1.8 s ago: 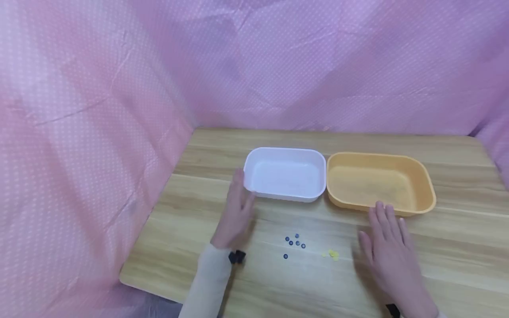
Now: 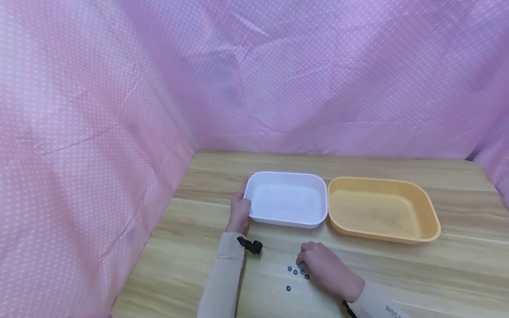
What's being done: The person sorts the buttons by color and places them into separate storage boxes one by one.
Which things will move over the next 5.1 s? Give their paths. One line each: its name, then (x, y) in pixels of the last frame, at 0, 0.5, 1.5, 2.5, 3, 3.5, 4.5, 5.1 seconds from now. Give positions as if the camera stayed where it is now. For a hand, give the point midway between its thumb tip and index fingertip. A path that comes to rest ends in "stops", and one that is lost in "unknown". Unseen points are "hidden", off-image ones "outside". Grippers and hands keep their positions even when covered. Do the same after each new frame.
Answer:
small dark blue button: hidden hidden hidden hidden hidden (294, 258) (289, 227) (290, 212)
right hand: (298, 269) (304, 269) (300, 269) (303, 269) (296, 267) (293, 260) (290, 230) (289, 215)

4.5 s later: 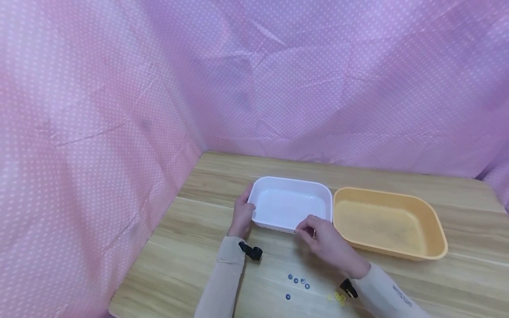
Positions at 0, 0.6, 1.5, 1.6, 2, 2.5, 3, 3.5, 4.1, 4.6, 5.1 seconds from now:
small dark blue button: (295, 232) (296, 218) (291, 213) stops
right hand: (296, 235) (296, 220) (290, 214) (290, 213) (291, 213) (291, 215) (292, 214) (293, 213) (294, 209) (292, 221) (289, 263)

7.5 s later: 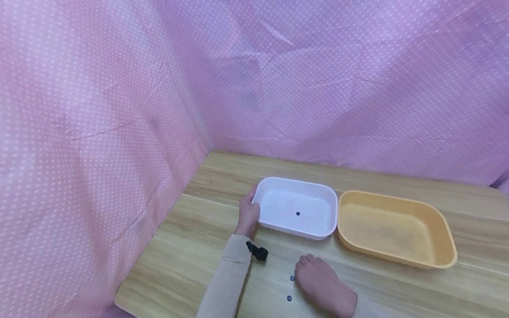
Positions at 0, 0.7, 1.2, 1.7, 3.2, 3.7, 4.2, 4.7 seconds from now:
small dark blue button: hidden hidden hidden hidden hidden hidden (294, 246) (298, 221)
right hand: (299, 279) (301, 278) (301, 280) (301, 278) (298, 277) (296, 274) (295, 250) (301, 224)

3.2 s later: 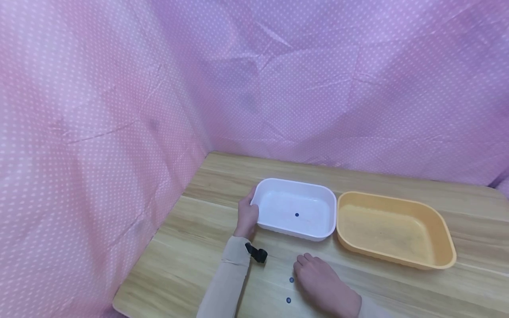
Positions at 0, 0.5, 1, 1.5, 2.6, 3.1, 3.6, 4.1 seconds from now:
small dark blue button: hidden hidden (293, 247) (297, 223) (303, 215) stops
right hand: (297, 279) (295, 276) (293, 251) (299, 226) (306, 216) stops

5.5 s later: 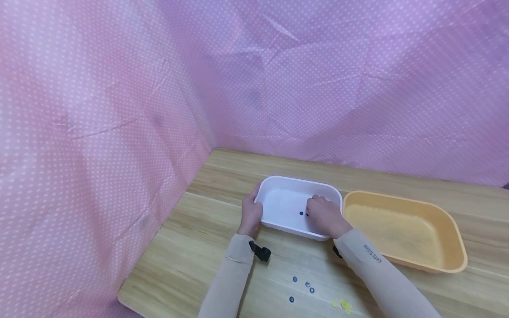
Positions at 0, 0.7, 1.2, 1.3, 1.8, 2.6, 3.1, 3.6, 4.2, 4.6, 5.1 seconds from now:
right hand: (309, 214) (359, 220) (389, 239) (387, 242) (365, 250) (313, 284) (314, 284) (316, 286) (317, 279) stops

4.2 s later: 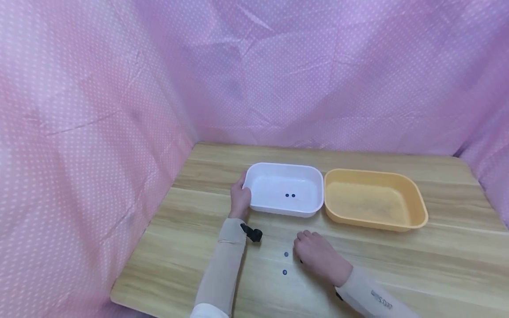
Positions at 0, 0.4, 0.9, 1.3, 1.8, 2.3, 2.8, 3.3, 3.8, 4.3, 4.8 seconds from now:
small dark blue button: hidden hidden hidden hidden hidden hidden hidden (293, 249) (289, 242) (290, 224) (299, 202)
right hand: (301, 254) (299, 252) (298, 254) (297, 254) (295, 253) (296, 252) (295, 255) (295, 252) (292, 244) (292, 229) (304, 206)

